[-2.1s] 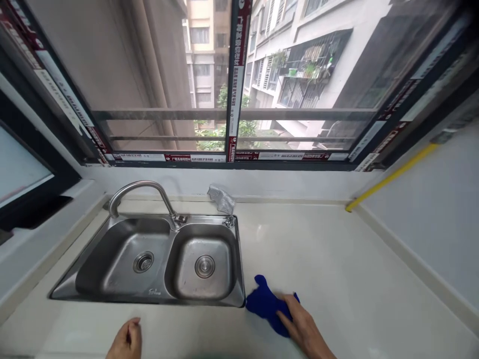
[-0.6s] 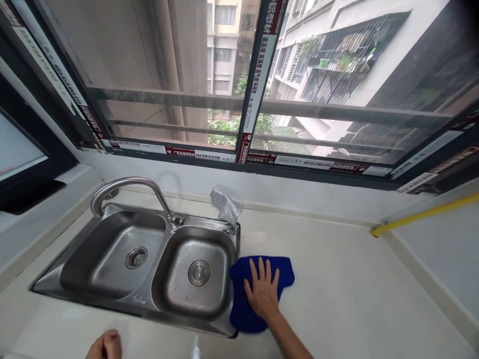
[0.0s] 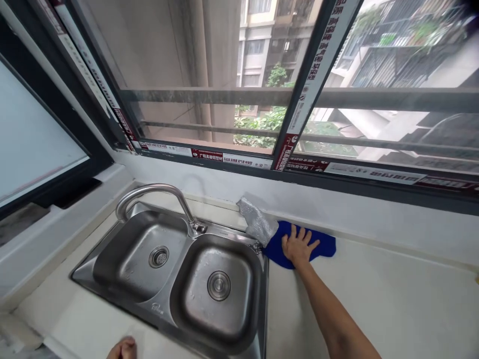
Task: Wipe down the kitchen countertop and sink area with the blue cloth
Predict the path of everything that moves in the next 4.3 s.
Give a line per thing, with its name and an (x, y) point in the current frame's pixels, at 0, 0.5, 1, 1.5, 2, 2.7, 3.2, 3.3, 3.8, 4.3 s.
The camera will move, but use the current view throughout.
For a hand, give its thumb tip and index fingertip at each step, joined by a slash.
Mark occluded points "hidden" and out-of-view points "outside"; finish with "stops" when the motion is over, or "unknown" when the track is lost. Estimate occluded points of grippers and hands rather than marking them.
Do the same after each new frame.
blue cloth: (298, 245) (298, 299) (300, 303) (294, 261) (287, 272) (285, 298) (281, 278) (283, 280) (284, 297) (297, 260)
right hand: (287, 236)/(294, 225) (289, 291)/(287, 270) (280, 294)/(269, 274) (270, 254)/(267, 242) (266, 272)/(261, 263) (265, 299)/(257, 283) (259, 277)/(254, 260) (260, 280)/(256, 265) (266, 298)/(262, 282) (276, 249)/(277, 235)

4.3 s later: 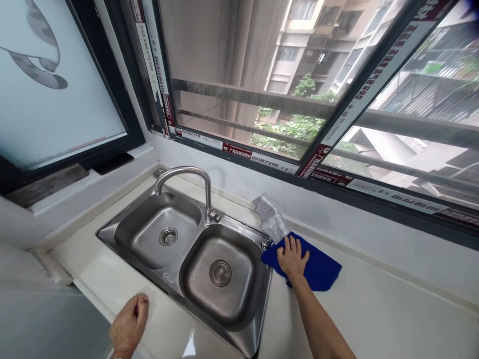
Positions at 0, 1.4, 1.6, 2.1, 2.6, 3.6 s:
blue cloth: (302, 262) outside outside (303, 276) (301, 250) (289, 342)
right hand: (283, 249)/(286, 237) outside outside/(275, 330) (284, 267)/(283, 248) (283, 240)/(284, 228) (269, 327)/(271, 301)

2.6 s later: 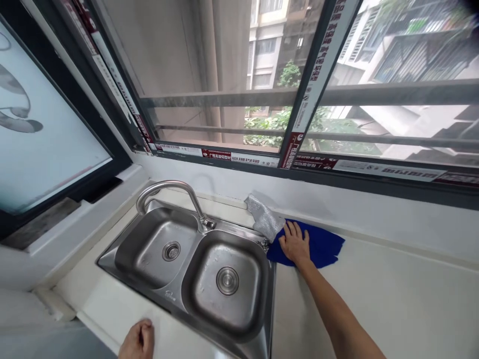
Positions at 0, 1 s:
blue cloth: (305, 244) (304, 350)
left hand: (146, 325)/(149, 326) (153, 324)/(158, 321)
right hand: (285, 237)/(284, 224) (281, 335)/(278, 307)

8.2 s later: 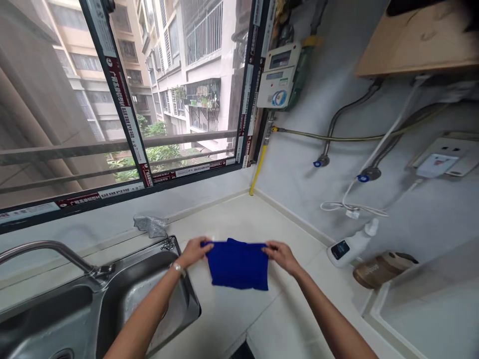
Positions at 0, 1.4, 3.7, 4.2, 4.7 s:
blue cloth: (238, 264) (230, 281) (246, 226) (221, 268) (222, 271)
right hand: (262, 248)/(265, 253) (253, 271)/(253, 271) (236, 227)/(241, 220) (215, 283)/(213, 264) (242, 300)/(235, 294)

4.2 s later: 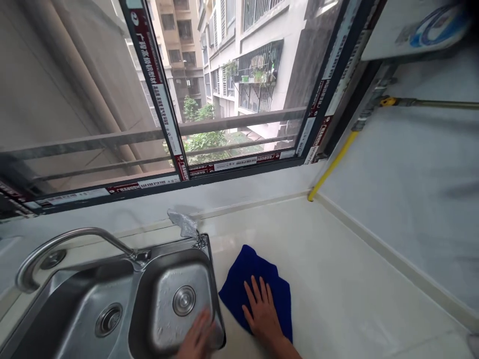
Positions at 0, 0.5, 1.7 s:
blue cloth: (256, 291) (257, 295) (267, 286)
right hand: (246, 306)/(246, 283) (280, 346)/(271, 333) (319, 325)/(307, 313)

